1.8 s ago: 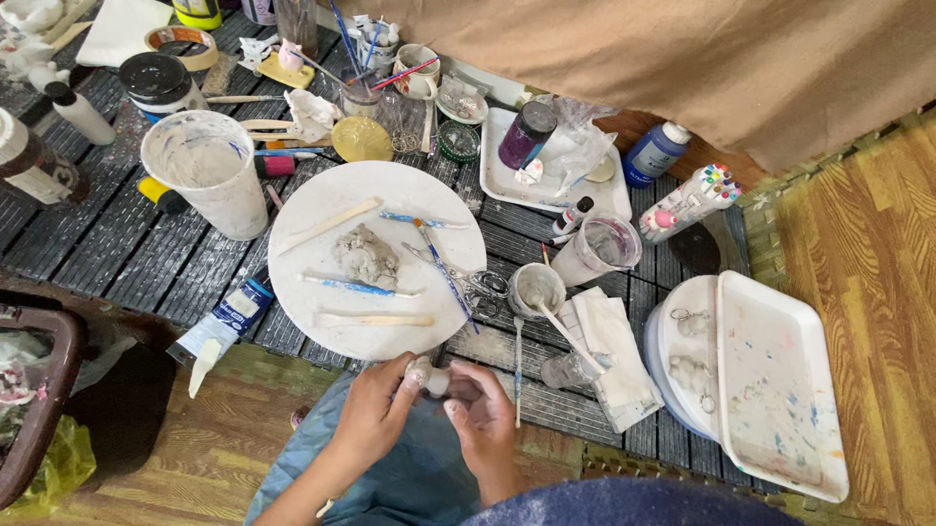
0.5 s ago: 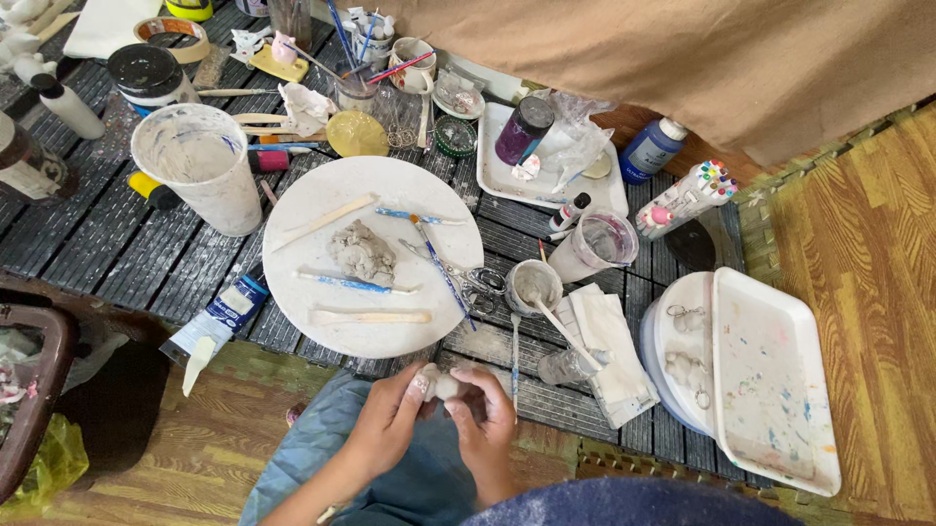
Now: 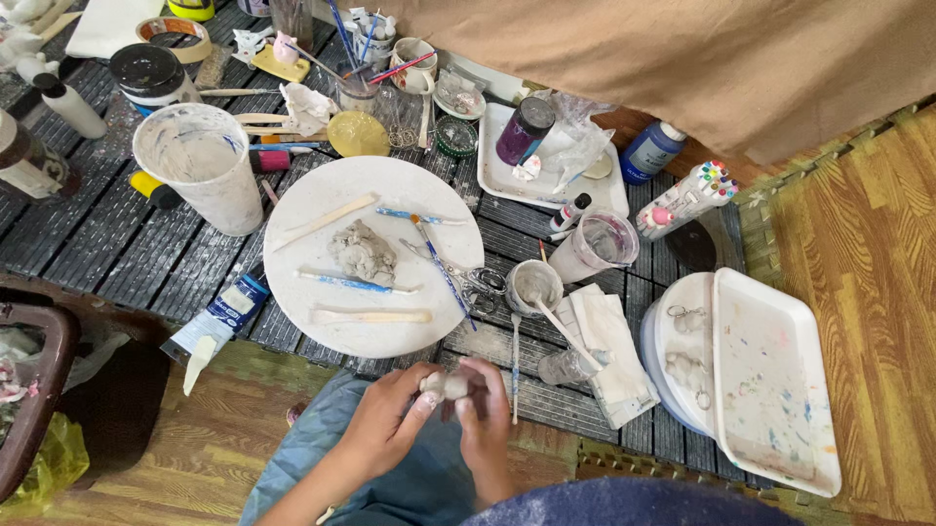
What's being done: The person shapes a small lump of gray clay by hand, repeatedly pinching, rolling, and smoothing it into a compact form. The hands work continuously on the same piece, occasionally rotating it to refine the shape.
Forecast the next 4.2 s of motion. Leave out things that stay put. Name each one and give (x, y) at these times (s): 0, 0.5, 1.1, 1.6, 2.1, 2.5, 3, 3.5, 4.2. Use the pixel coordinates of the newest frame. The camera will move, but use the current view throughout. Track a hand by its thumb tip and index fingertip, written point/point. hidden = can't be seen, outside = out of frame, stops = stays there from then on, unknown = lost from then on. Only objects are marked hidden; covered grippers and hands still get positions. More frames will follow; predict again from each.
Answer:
small gray clay figure: (445, 386) (451, 379) (458, 388) (463, 392) (464, 401) (453, 395) (454, 401) (452, 397) (451, 383)
left hand: (435, 396)/(439, 371) (435, 399)/(440, 370) (447, 407)/(451, 368) (454, 416)/(456, 370) (458, 421)/(456, 378) (446, 416)/(445, 402) (448, 413)/(437, 416) (447, 418)/(441, 391) (452, 402)/(451, 354)
right hand: (464, 395)/(463, 366) (450, 388)/(444, 366) (455, 399)/(457, 364) (464, 395)/(468, 377) (465, 406)/(471, 385) (492, 403)/(472, 385) (472, 402)/(459, 399) (479, 399)/(458, 391) (468, 388)/(452, 367)

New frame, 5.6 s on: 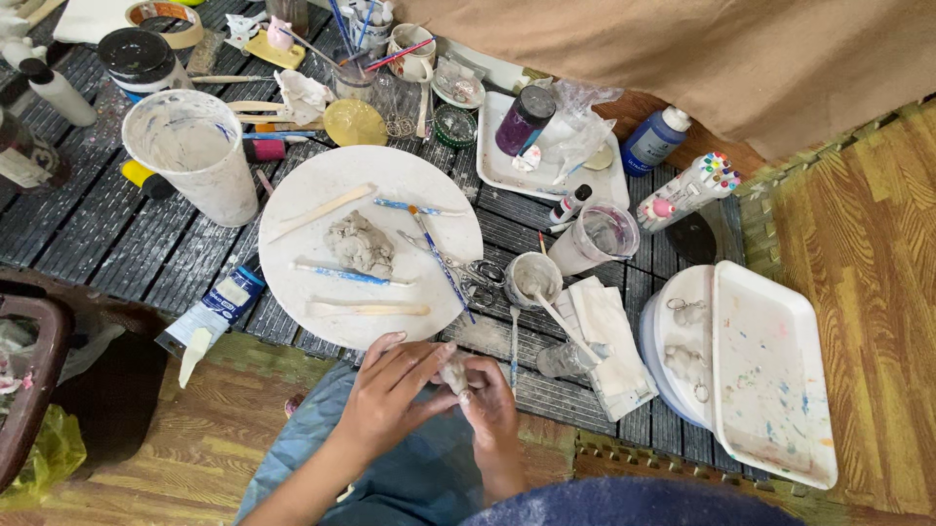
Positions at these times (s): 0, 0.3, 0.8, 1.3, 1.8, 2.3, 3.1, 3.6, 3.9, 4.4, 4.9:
small gray clay figure: (455, 376) (458, 379) (460, 383) (459, 377) (462, 381) (458, 392) (467, 395) (463, 388) (465, 392) (457, 386) (460, 382)
left hand: (454, 398)/(447, 347) (454, 402)/(449, 356) (449, 397)/(452, 361) (447, 390)/(445, 356) (447, 397)/(452, 362) (449, 411)/(457, 379) (457, 417)/(456, 380) (455, 402)/(450, 372) (451, 407)/(452, 378) (448, 403)/(447, 372) (428, 399)/(445, 353)
right hand: (461, 390)/(458, 367) (478, 389)/(459, 371) (479, 385)/(469, 381) (479, 386)/(459, 378) (468, 388)/(468, 380) (474, 396)/(475, 393) (483, 397)/(473, 386) (460, 402)/(466, 376) (479, 390)/(473, 382) (458, 403)/(466, 375) (469, 395)/(474, 375)

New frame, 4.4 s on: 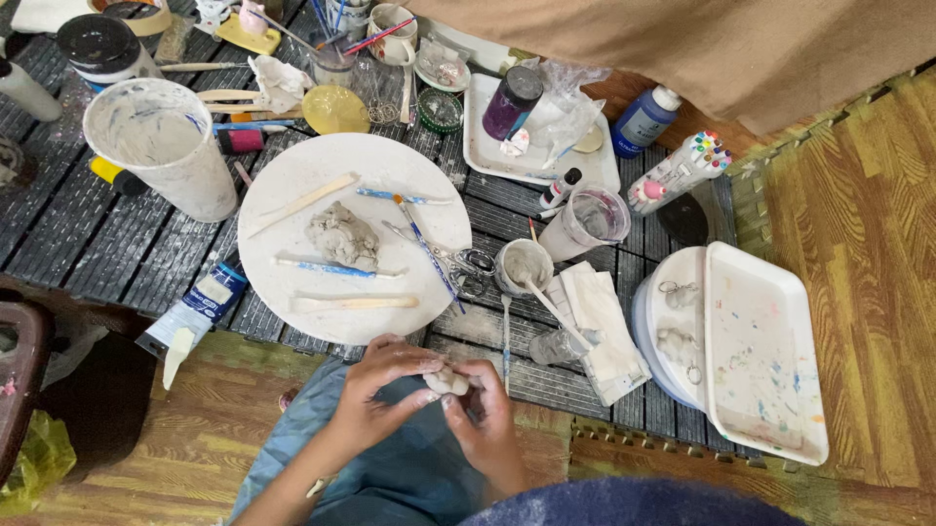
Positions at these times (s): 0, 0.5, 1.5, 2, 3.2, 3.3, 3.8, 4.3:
small gray clay figure: (446, 381) (449, 377) (440, 373) (443, 383) (475, 365) (473, 363) (447, 378) (442, 380)
left hand: (436, 399)/(434, 368) (417, 396)/(432, 349) (422, 387)/(430, 355) (423, 405)/(413, 376) (385, 254)/(362, 205) (390, 274)/(368, 208) (449, 409)/(444, 355) (441, 404)/(445, 365)
right hand: (448, 399)/(455, 370) (459, 390)/(463, 370) (469, 381)/(461, 357) (465, 391)/(463, 371) (493, 381)/(497, 356) (492, 382)/(497, 355) (467, 397)/(469, 378) (461, 392)/(459, 378)

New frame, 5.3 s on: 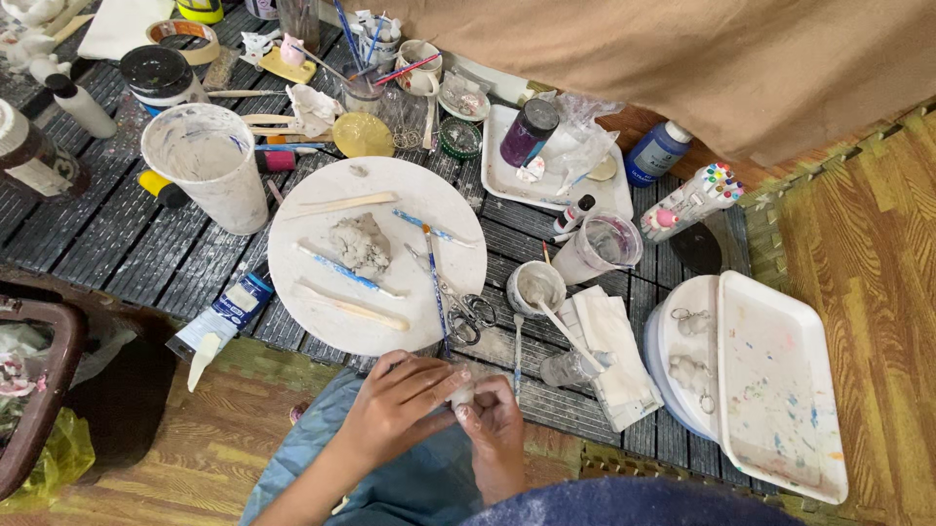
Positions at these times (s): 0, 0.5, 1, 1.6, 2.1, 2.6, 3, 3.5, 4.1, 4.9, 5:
left hand: (452, 418)/(462, 372) (452, 418)/(460, 371) (451, 426)/(458, 379) (452, 426)/(459, 378) (456, 426)/(457, 369) (453, 417)/(460, 372) (450, 412)/(455, 368) (456, 411)/(451, 369) (446, 402)/(445, 353) (448, 401)/(452, 365) (444, 402)/(451, 365)
right hand: (462, 407)/(474, 395) (463, 406)/(472, 393) (467, 407)/(478, 396) (464, 409)/(472, 395) (480, 399)/(475, 392) (460, 406)/(479, 393) (448, 415)/(472, 385) (474, 397)/(475, 392) (472, 402)/(477, 381) (480, 398)/(478, 384) (480, 399)/(479, 385)

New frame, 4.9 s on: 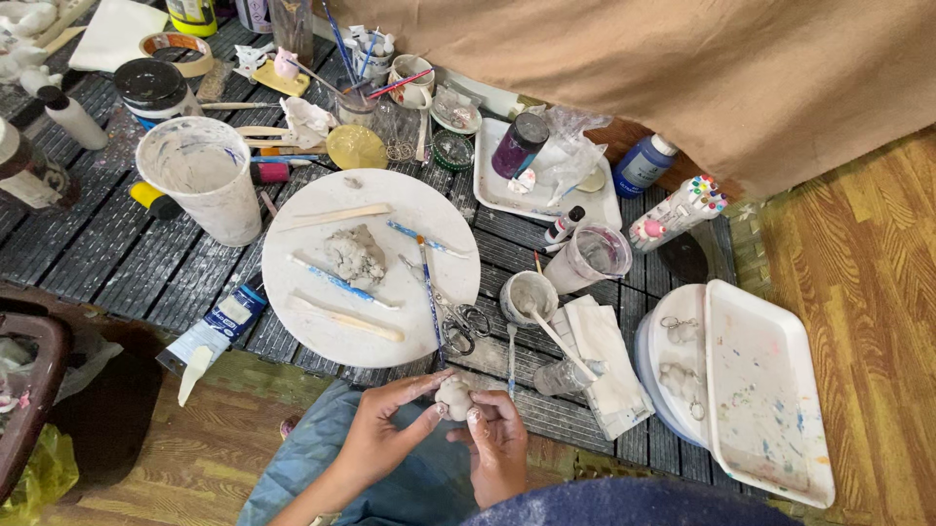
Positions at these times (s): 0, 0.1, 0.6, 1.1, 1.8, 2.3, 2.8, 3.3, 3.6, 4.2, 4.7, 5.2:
small gray clay figure: (453, 396) (455, 396) (455, 396) (452, 407) (449, 418) (451, 417) (450, 421) (455, 404) (458, 411) (455, 398) (444, 393) (446, 402)
left hand: (443, 413)/(446, 377) (439, 413)/(446, 376) (450, 439)/(439, 369) (451, 434)/(450, 380) (448, 449)/(434, 363) (452, 439)/(429, 378) (460, 442)/(419, 373) (447, 423)/(448, 362) (449, 433)/(451, 393) (444, 416)/(445, 384) (429, 404)/(435, 373) (433, 412)/(437, 391)
right hand: (474, 410)/(472, 395) (474, 410)/(473, 396) (468, 416)/(472, 400) (467, 423)/(457, 388) (464, 433)/(448, 392) (454, 430)/(457, 394) (475, 417)/(458, 395) (481, 405)/(471, 395) (480, 411)/(475, 404) (506, 408)/(477, 389) (454, 417)/(467, 390) (450, 423)/(462, 400)

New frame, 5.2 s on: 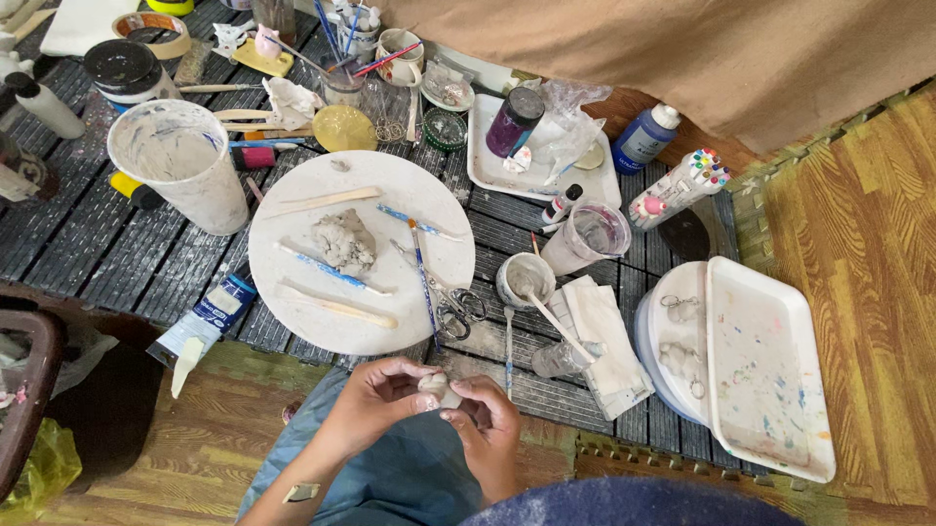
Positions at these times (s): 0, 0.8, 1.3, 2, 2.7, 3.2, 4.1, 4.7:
small gray clay figure: (440, 390) (454, 427) (434, 376) (455, 386) (452, 389) (446, 390) (374, 320) (390, 311)
metal scissors: (452, 305) (452, 305) (452, 305) (452, 305) (452, 305) (452, 305) (462, 302) (452, 284)
thin blue paintbrush: (424, 282) (424, 282) (424, 282) (424, 282) (424, 282) (424, 282) (424, 282) (423, 255)
left hand: (428, 400)/(431, 378) (450, 441)/(455, 413) (422, 387)/(418, 344) (452, 421)/(452, 367) (456, 416)/(446, 374) (447, 414)/(445, 374) (370, 340)/(361, 316) (388, 331)/(384, 298)
right hand: (444, 411)/(457, 388) (490, 362)/(463, 344) (439, 397)/(453, 372) (457, 402)/(464, 386) (461, 401)/(462, 385) (451, 403)/(458, 376) (467, 324)/(478, 304) (456, 306)/(467, 273)

